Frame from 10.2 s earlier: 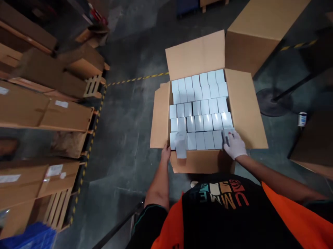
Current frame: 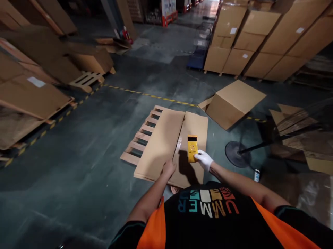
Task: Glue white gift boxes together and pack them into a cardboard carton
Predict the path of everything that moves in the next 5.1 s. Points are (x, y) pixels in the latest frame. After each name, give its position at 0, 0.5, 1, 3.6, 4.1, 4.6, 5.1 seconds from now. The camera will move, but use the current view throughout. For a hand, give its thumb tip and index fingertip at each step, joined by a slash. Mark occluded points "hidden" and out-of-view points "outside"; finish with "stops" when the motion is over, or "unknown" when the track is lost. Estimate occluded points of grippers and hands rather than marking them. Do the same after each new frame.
yellow tape dispenser: hidden (182, 142) (179, 133) (179, 131) (162, 211) (158, 229) (157, 224)
large cardboard carton: (176, 147) (177, 134) stops

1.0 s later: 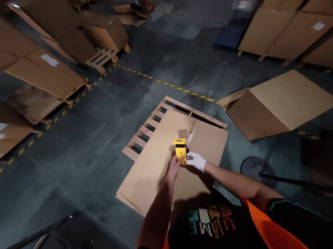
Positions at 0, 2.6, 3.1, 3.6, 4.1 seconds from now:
yellow tape dispenser: (181, 151) (180, 150) outside outside outside
left hand: (182, 156)/(182, 154) (181, 152)/(177, 160) outside outside outside
right hand: (184, 159)/(188, 156) (162, 145)/(164, 141) (142, 213)/(141, 214) (140, 205)/(139, 205) (141, 201)/(146, 196)

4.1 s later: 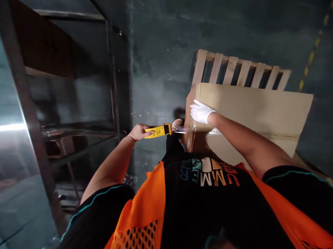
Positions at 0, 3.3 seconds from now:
yellow tape dispenser: (158, 131) outside
left hand: (154, 132)/(145, 134) (38, 76)/(28, 66)
right hand: (191, 115)/(193, 116) outside

